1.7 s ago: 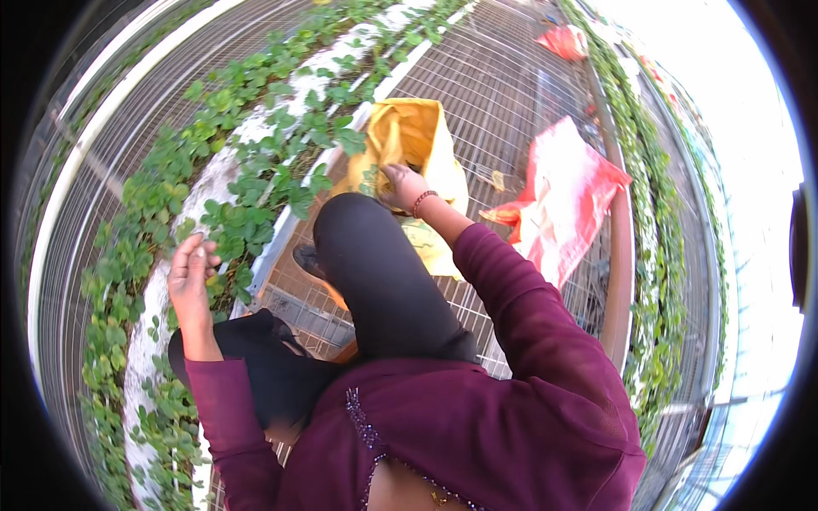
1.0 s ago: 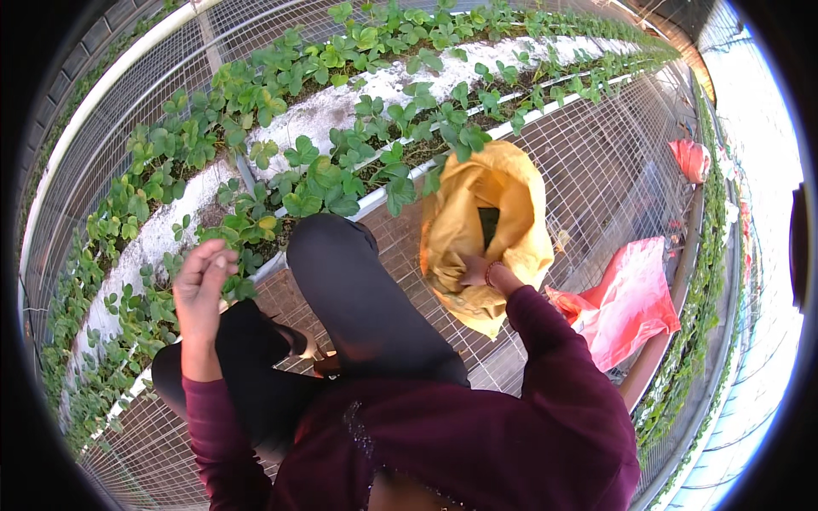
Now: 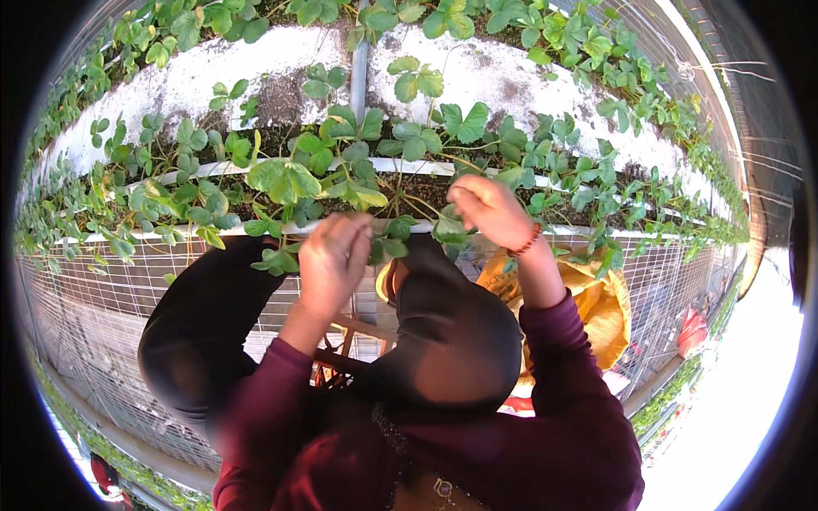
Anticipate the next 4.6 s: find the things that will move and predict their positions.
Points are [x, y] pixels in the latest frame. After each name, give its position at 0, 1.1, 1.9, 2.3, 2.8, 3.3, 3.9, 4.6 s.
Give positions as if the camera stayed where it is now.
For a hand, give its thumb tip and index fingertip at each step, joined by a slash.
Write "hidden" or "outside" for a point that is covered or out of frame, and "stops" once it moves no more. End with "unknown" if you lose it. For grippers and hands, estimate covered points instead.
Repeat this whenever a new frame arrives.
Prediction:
bunch of yellow-green strawberry leaves: [482, 195] [482, 195] [482, 195] [480, 187] [483, 185] [491, 171] [450, 173] [504, 176]
left hand: [365, 233]/[367, 221] [355, 222]/[352, 213] [396, 209]/[398, 190] [390, 196]/[392, 182] [380, 193]/[379, 177] [391, 207]/[393, 193] [394, 207]/[396, 194] [348, 186]/[341, 162]
right hand: [455, 193]/[452, 202] [402, 218]/[409, 208] [399, 217]/[407, 208] [417, 219]/[419, 219] [431, 217]/[441, 223] [426, 218]/[432, 217] [398, 186]/[401, 175] [426, 173]/[430, 186]

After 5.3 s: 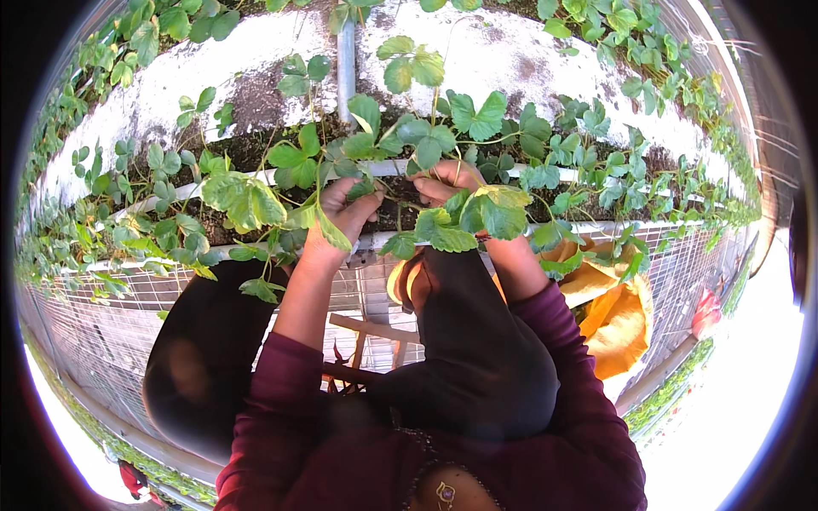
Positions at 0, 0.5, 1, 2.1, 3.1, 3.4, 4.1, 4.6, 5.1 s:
bunch of yellow-green strawberry leaves: [495, 210] [432, 180] [526, 174] [504, 206] [457, 185] [452, 178] [464, 190] [601, 256] [658, 394]
left hand: [378, 194]/[381, 189] [378, 196]/[381, 190] [387, 202]/[388, 192] [377, 205]/[371, 205] [342, 168]/[342, 167] [379, 199]/[386, 182] [382, 197]/[390, 186] [509, 245]/[515, 231] [549, 263]/[570, 233]
right hand: [416, 180]/[420, 193] [404, 181]/[407, 168] [435, 174]/[436, 176] [414, 186]/[424, 189] [396, 180]/[403, 169] [396, 174]/[397, 158] [420, 202]/[423, 184] [554, 263]/[543, 264] [660, 387]/[663, 381]

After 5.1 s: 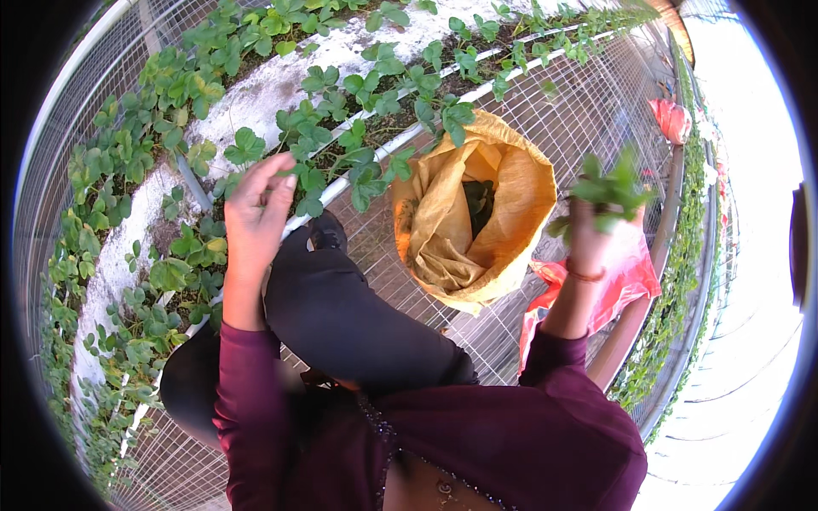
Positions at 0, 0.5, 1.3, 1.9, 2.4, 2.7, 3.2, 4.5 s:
bunch of yellow-green strawberry leaves: [606, 194] [486, 202] hidden hidden hidden hidden hidden hidden
left hand: [289, 181]/[287, 156] [320, 218]/[322, 199] [248, 211]/[238, 211] [260, 207]/[256, 189] [255, 204]/[253, 190] [258, 206]/[258, 192] [259, 204]/[257, 196] [269, 191]/[262, 186]
right hand: [583, 182]/[581, 176] [462, 221]/[465, 225] [275, 195]/[285, 185] [275, 189]/[277, 186] [279, 205]/[277, 199] [280, 205]/[272, 194] [280, 215]/[268, 202] [295, 199]/[284, 191]

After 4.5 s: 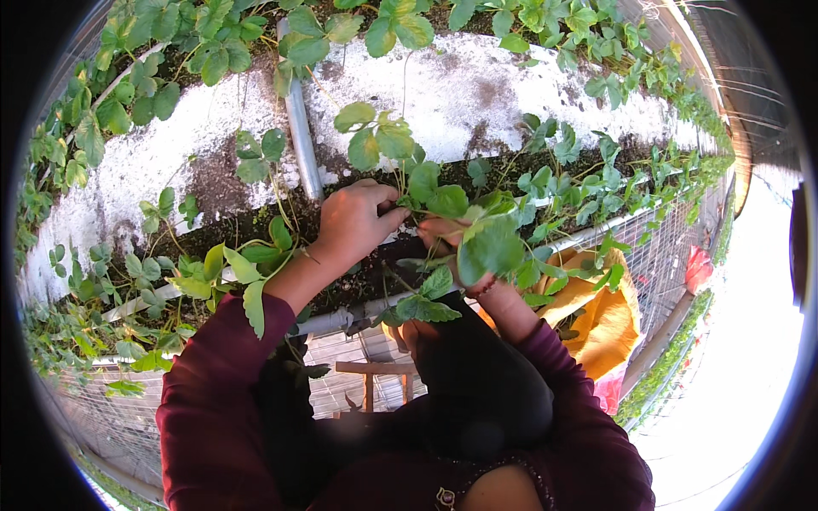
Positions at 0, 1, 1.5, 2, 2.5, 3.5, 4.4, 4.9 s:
sprig of long-stemmed strawberry leaves: [374, 134] [381, 136] [387, 149] [386, 193] [383, 199] [376, 125] [600, 339] [577, 328]
left hand: [401, 214]/[392, 199] [403, 216]/[392, 206] [399, 218]/[395, 195] [396, 218]/[390, 202] [388, 214]/[386, 206] [397, 212]/[391, 200] [401, 246]/[423, 227] [450, 233]/[456, 219]
right hand: [424, 239]/[423, 227] [413, 181]/[423, 172] [408, 180]/[409, 175] [393, 185]/[399, 181] [393, 184]/[399, 173] [402, 174]/[396, 166] [590, 323]/[587, 321] [556, 342]/[558, 345]

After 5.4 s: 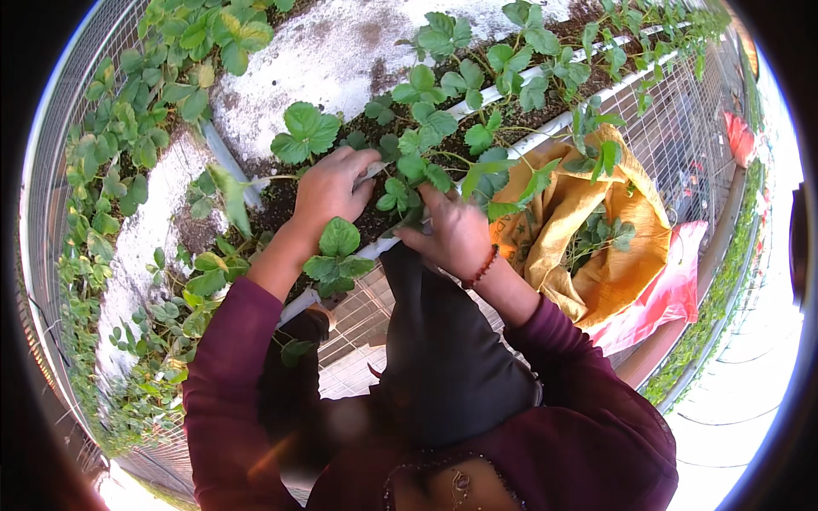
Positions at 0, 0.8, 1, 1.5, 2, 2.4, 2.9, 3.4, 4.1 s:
left hand: [367, 182]/[376, 158] [373, 190]/[369, 184] [395, 190]/[391, 168] [373, 182]/[370, 168] [375, 193]/[372, 173] [375, 183]/[376, 171] [373, 187]/[372, 176] [368, 211]/[377, 202] [382, 177]/[386, 164]
right hand: [408, 231]/[420, 182] [424, 197]/[429, 150] [429, 196]/[433, 190] [428, 192]/[426, 181] [406, 193]/[411, 179] [395, 201]/[422, 196] [405, 193]/[415, 179] [405, 205]/[414, 180] [412, 207]/[414, 206]

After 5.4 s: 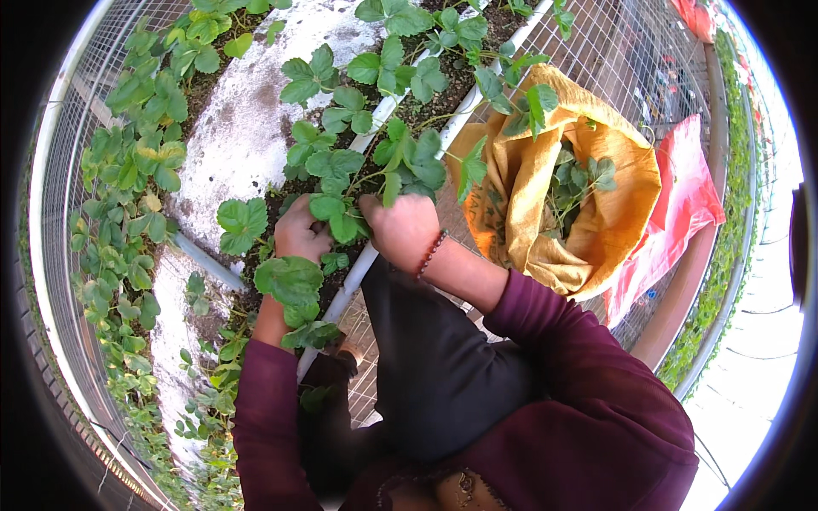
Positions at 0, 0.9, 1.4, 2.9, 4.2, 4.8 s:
small bunch of green strawberry leaves: [417, 166] [418, 189] [403, 199] [394, 189] [410, 190] [431, 183]
left hand: [330, 228]/[333, 208] [331, 222]/[330, 206] [331, 228]/[330, 203] [332, 230]/[332, 210] [332, 242]/[343, 221] [329, 229]/[332, 211]
right hand: [376, 220]/[377, 212] [374, 240]/[382, 238] [379, 253]/[382, 245] [371, 189]/[375, 180] [388, 210]/[387, 198] [394, 202]/[391, 193]

